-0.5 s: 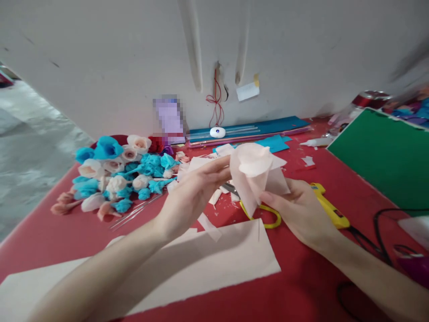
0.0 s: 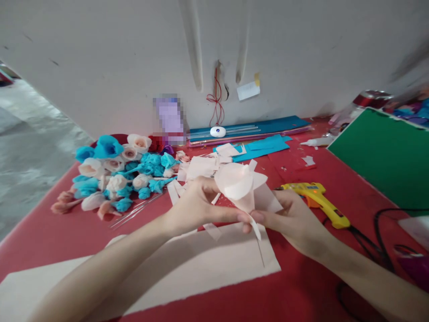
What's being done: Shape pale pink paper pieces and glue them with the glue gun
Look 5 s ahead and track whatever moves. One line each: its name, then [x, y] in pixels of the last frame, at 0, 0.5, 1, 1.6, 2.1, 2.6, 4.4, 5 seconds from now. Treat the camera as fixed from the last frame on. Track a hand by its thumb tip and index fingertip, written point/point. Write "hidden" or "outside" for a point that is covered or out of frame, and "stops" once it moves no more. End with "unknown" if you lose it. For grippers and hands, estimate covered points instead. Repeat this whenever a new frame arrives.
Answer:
pale pink paper flower: [244, 191] [235, 184] [237, 187] [238, 189] [242, 193] [241, 196] [244, 198] [245, 210]
left hand: [243, 220]/[247, 220] [246, 206]/[251, 211] unknown
right hand: [247, 220]/[248, 223] [254, 202]/[239, 206] [253, 209]/[241, 218] [250, 221]/[246, 218] [250, 214]/[248, 222] [252, 223]/[252, 230] [251, 227]/[250, 231] [259, 227]/[263, 234]

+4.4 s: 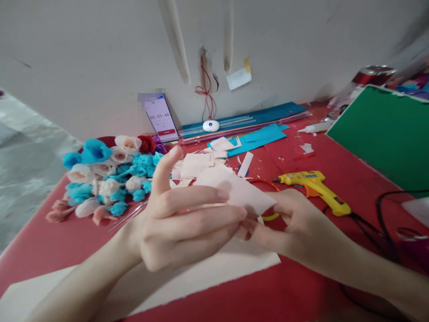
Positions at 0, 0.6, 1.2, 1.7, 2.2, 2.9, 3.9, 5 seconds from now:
pale pink paper flower: [233, 194] [235, 206] [244, 222] [238, 216] [250, 213] [252, 224] [247, 211] [249, 210]
left hand: [229, 206]/[230, 227] [233, 208]/[250, 208] [224, 208]/[252, 193] [235, 212]/[248, 221] [230, 214]/[234, 222] [234, 219]/[237, 229] [233, 213]/[231, 221] [232, 211]/[231, 223]
right hand: [242, 224]/[241, 228] [251, 223]/[255, 230] [249, 223]/[246, 226] [253, 210]/[245, 225] unknown

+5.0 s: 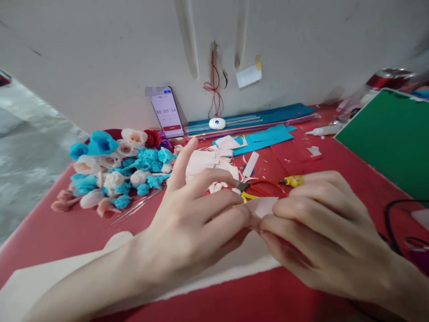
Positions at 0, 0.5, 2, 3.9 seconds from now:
pale pink paper flower: [260, 211] [264, 223] [259, 208] [261, 205]
yellow glue gun: [298, 182] [298, 182] [298, 182] [376, 215]
left hand: [242, 211]/[242, 223] [245, 219]/[239, 236] [244, 207]/[238, 219] [247, 211]/[242, 218]
right hand: [267, 224]/[266, 227] [302, 243]/[273, 250] [315, 199]/[319, 216] [332, 229]/[360, 237]

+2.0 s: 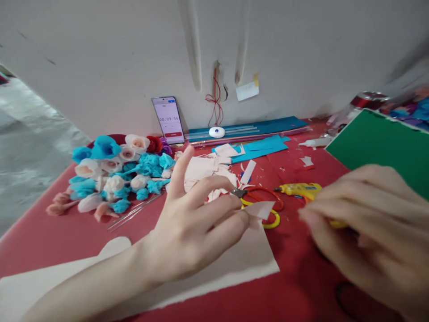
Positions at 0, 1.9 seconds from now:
yellow glue gun: [311, 192] [359, 221]
right hand: [305, 205]/[309, 221] [323, 235]/[347, 242]

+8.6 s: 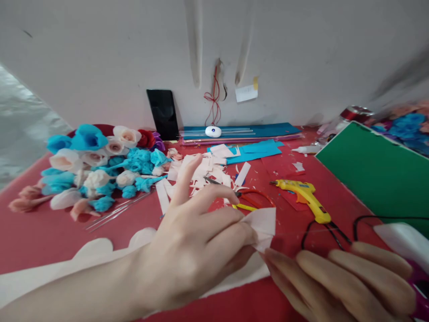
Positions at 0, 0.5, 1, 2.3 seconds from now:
pale pink paper flower: [260, 228] [264, 235] [265, 233] [256, 218]
left hand: [248, 230]/[247, 234] [244, 232]/[244, 244] [242, 229]/[245, 244] [242, 223]/[252, 226]

